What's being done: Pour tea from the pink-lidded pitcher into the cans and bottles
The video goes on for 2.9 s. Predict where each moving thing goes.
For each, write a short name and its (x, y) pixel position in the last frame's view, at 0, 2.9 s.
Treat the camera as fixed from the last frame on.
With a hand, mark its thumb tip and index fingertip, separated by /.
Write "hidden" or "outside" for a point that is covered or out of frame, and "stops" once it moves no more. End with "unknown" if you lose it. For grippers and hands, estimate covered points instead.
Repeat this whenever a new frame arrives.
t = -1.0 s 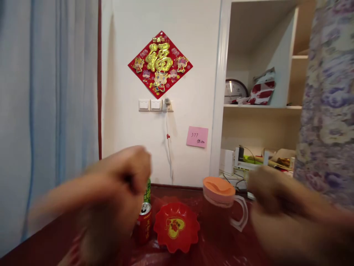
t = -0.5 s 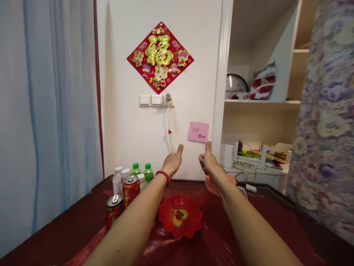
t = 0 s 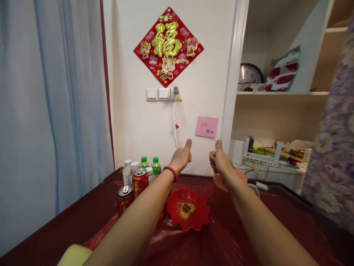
pink-lidded pitcher: (223, 198) (229, 190)
left hand: (190, 137)/(190, 161) (192, 205)/(187, 188)
right hand: (218, 138)/(215, 159) (249, 180)/(253, 192)

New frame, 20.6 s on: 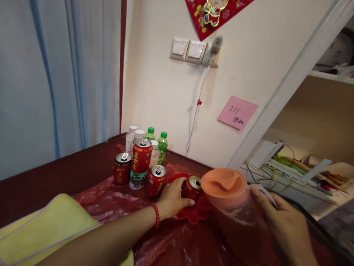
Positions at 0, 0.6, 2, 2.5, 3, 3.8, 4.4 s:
small red drink can: (192, 188) (192, 188) (192, 187) (193, 184) (193, 179) (195, 186) (194, 185)
pink-lidded pitcher: (231, 211) (230, 210) (241, 202) (239, 197) stops
left hand: (193, 203)/(189, 181) (193, 203)/(189, 181) (193, 200)/(191, 178) (196, 195)/(191, 175) (196, 187)/(189, 169) (196, 194)/(190, 176) (196, 195)/(190, 177)
right hand: (252, 188)/(254, 199) (252, 188)/(255, 202) (275, 185)/(272, 197) (279, 187)/(276, 205) unknown

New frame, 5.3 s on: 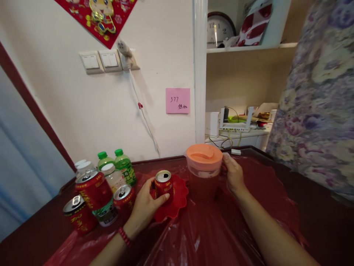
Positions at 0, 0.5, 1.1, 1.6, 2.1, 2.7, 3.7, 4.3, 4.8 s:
small red drink can: (164, 185) (163, 187) (162, 186) (163, 186) (161, 182) (160, 178) (167, 187) stops
left hand: (167, 192)/(160, 178) (167, 195)/(160, 180) (165, 194)/(158, 179) (165, 193)/(158, 178) (164, 189)/(157, 174) (160, 188)/(156, 172) (163, 196)/(165, 180) stops

